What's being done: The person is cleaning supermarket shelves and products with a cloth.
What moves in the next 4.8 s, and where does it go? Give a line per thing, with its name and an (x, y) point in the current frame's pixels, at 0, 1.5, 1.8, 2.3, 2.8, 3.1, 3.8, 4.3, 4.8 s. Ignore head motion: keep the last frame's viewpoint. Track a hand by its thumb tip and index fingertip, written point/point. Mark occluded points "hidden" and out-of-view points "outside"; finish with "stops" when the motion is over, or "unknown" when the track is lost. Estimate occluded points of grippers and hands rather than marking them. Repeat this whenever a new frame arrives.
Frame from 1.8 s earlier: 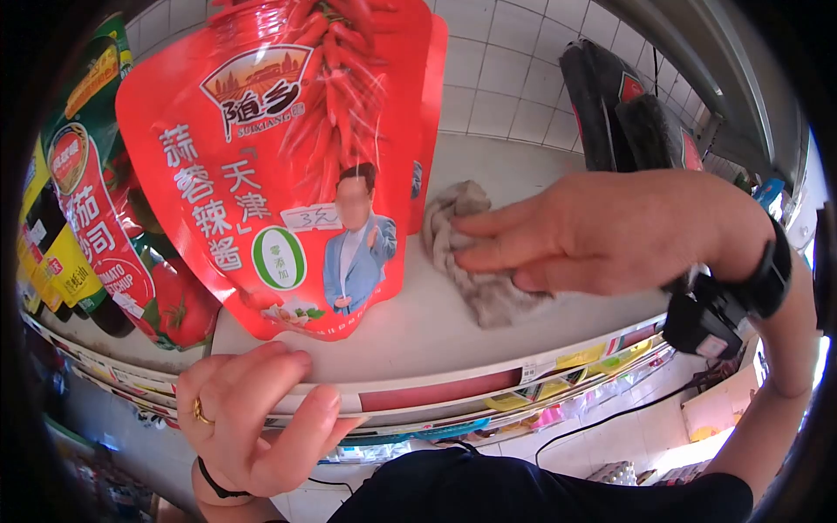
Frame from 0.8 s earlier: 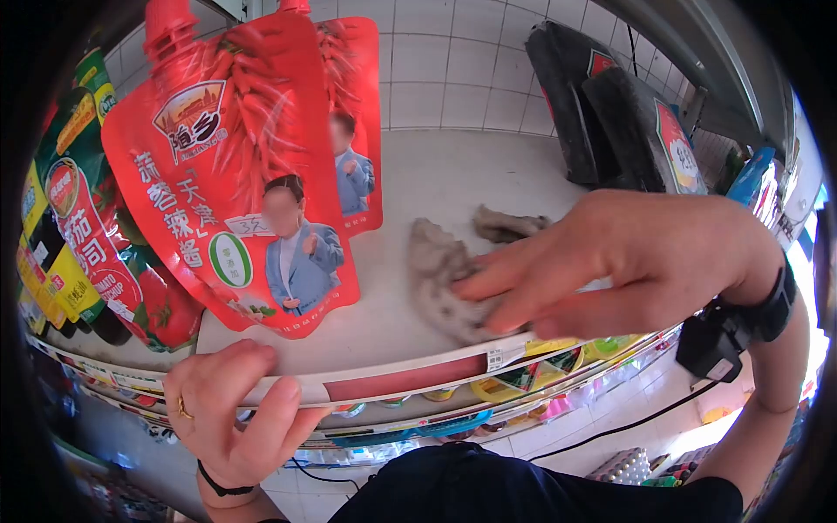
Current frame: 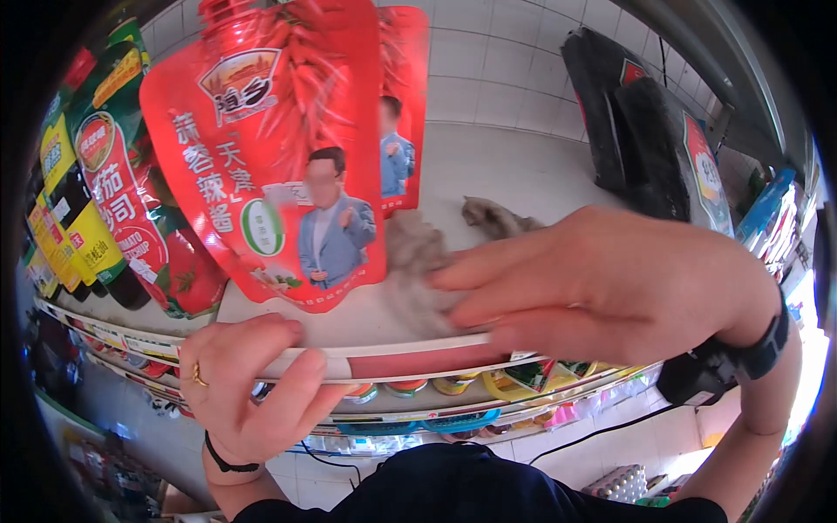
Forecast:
grey cleaning cloth: (429, 261) (489, 224) (489, 224) (489, 224) (377, 175) (371, 138) (342, 214) (338, 134) (340, 134)
red chili sauce pouch with price sticker: (272, 157) (463, 70) (484, 89) (435, 63) stops
red chili sauce pouch: (403, 111) (510, 35) (530, 83) (490, 43) stops
left hand: (348, 386)/(316, 346) (317, 363)/(317, 353) (326, 367)/(323, 354) (326, 366)/(324, 353) (322, 372)/(315, 363) (329, 374)/(321, 357) (297, 365)/(312, 350) (294, 352)/(313, 351) (291, 352)/(311, 349)
right hand: (509, 341)/(491, 321) (492, 20)/(501, 33) (515, 55)/(528, 69) (531, 176)/(527, 157) (398, 186)/(382, 169) (370, 148)/(357, 135) (392, 232)/(396, 226) (341, 134)/(327, 134) (337, 130)/(320, 132)

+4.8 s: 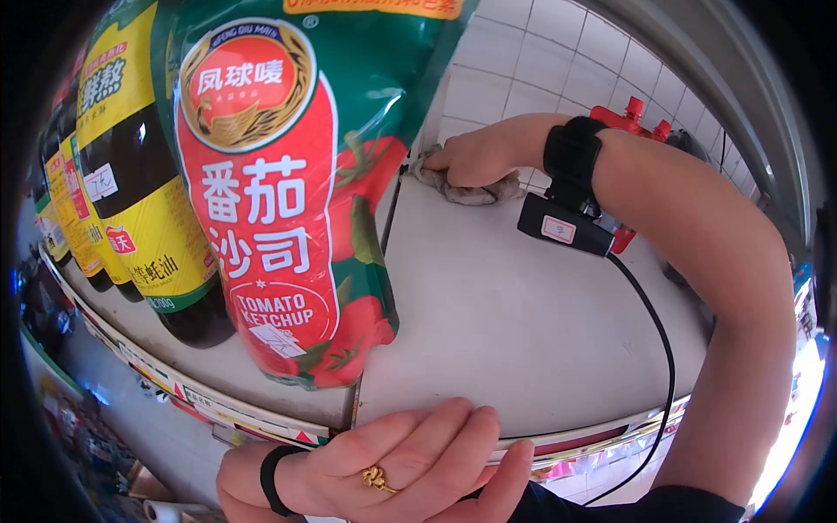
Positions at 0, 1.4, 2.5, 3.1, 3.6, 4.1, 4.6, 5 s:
grey cleaning cloth: (458, 183) (411, 199) (476, 261) (411, 278) (500, 382) (557, 289) (446, 324) (583, 401)
left hand: (478, 442)/(526, 443) (483, 449)/(518, 443) (478, 452)/(512, 460) (484, 455)/(512, 456) (474, 456)/(502, 459) (485, 458)/(510, 459) (485, 454)/(515, 452) (485, 458)/(507, 448)
right hand: (460, 179)/(428, 172) (466, 221)/(426, 214) (558, 289)/(491, 280) (515, 306)/(421, 292) (583, 414)/(496, 419) (616, 343)/(580, 301) (480, 381)/(449, 319) (646, 407)/(589, 390)

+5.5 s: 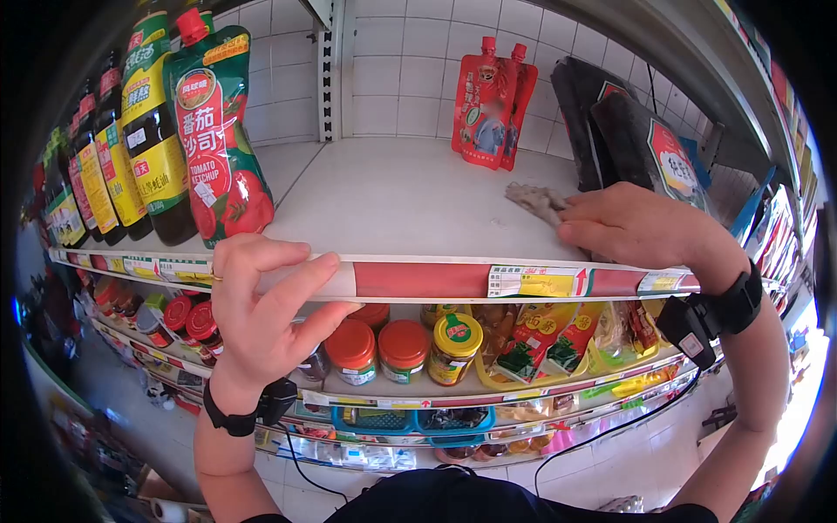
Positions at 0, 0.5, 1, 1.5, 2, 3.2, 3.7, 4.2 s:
grey cleaning cloth: (543, 205) (459, 220) (476, 282) (324, 421) (319, 410) (310, 425) (314, 414) (322, 426)
red chili sauce pouch with price sticker: (484, 109) (484, 109) (484, 109) (489, 108) (482, 109) (368, 126) stops
red chili sauce pouch: (518, 107) (518, 107) (518, 107) (518, 107) (518, 107) (518, 107) (505, 104) (415, 100)
left hand: (345, 300)/(331, 258) (341, 299)/(332, 261) (451, 427)/(320, 299) (329, 433)/(265, 377) (322, 413)/(288, 369) (319, 430)/(283, 390) (324, 420)/(291, 381) (333, 431)/(300, 388)
right hand: (571, 226)/(586, 237) (548, 232)/(522, 228) (508, 260)/(475, 222) (493, 66)/(509, 58) (488, 73)/(523, 86) (453, 14)/(469, 24) (522, 70)/(531, 73) outside/(483, 7)

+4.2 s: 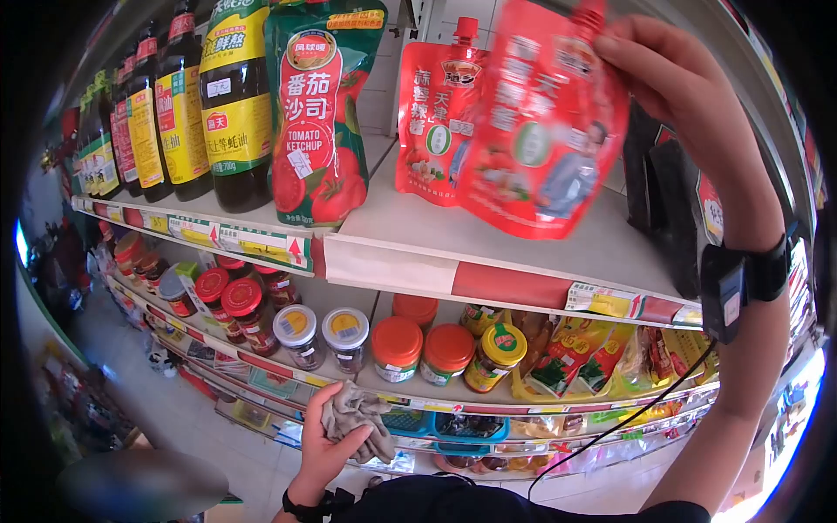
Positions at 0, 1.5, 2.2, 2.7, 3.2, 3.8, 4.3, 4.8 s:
grey cleaning cloth: (357, 421) (439, 438) (473, 438) (469, 438) (474, 443) (417, 447) (421, 446) (438, 432)
red chili sauce pouch: (543, 124) (437, 143) stops
yellow sweet bean sauce pouch with price sticker: (562, 358) (562, 358) (568, 351) (605, 391) (743, 298) (593, 122) (573, 136) (569, 150)
left hand: (368, 427)/(339, 380) (441, 451)/(428, 402) (475, 453)/(475, 406) (474, 452)/(472, 405) (477, 456)/(482, 407) (428, 458)/(414, 410) (430, 457)/(419, 410) (441, 443)/(430, 396)
right hand: (608, 39)/(597, 52) (605, 331)/(605, 334) (592, 330)/(586, 340) (634, 388)/(621, 390) (806, 249)/(788, 228) (633, 85)/(621, 96) (623, 114)/(613, 127) (648, 383)/(635, 384)

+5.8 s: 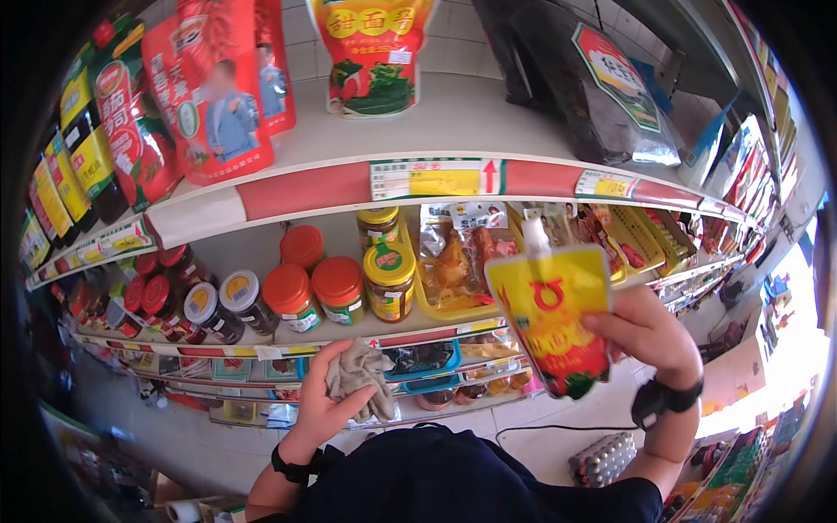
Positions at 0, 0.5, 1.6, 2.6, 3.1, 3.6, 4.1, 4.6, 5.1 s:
grey cleaning cloth: (360, 379) (349, 382) (376, 370) (484, 322) (463, 325) (487, 310) (521, 314) (511, 292) (496, 320)
yellow sweet bean sauce pouch: (556, 320) (550, 18) hidden hidden hidden hidden (347, 79) hidden hidden
yellow plastic basket of packaged snacks: (464, 265) (464, 265) (464, 265) (464, 265) (484, 252) (503, 250) (494, 258) stops
left hand: (370, 387)/(349, 340) (362, 393)/(340, 343) (381, 386)/(357, 332) (490, 322)/(497, 301) (467, 318)/(468, 304) (494, 306)/(495, 292) (514, 312)/(520, 295) (516, 309)/(518, 297) (490, 318)/(494, 304)
right hand: (589, 315)/(591, 328) outside (500, 308)/(487, 297) (514, 314)/(518, 300) (530, 311)/(532, 298) (535, 308)/(542, 291) (532, 299)/(537, 279) (529, 305)/(526, 284) (533, 307)/(523, 289)

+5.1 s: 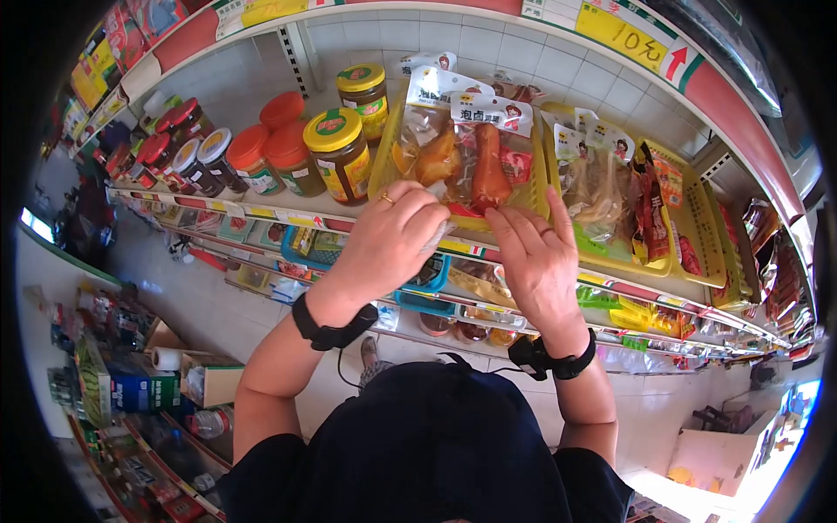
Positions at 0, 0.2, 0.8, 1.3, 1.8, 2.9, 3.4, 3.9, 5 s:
grey cleaning cloth: (438, 235) (380, 217) (572, 216) (507, 206) (506, 221) (450, 233) (389, 215) (379, 160) (385, 167)
yellow plastic basket of packaged snacks: (462, 160) (460, 158) (472, 164) (456, 159) (457, 165) (460, 165) (457, 164) (444, 155) (433, 151)
left hand: (434, 231)/(439, 211) (392, 223)/(394, 203) (486, 240)/(495, 202) (454, 231)/(464, 214) (449, 234)/(460, 217) (382, 228)/(368, 190) (390, 256)/(361, 202) (391, 221)/(380, 199) (387, 207)/(382, 202)
right hand: (505, 241)/(494, 210) (535, 241)/(524, 209) (581, 246)/(596, 213) (508, 258)/(502, 226) (514, 261)/(501, 229) (487, 250)/(473, 232) (402, 226)/(380, 199) (373, 153)/(373, 138) (377, 145)/(384, 135)

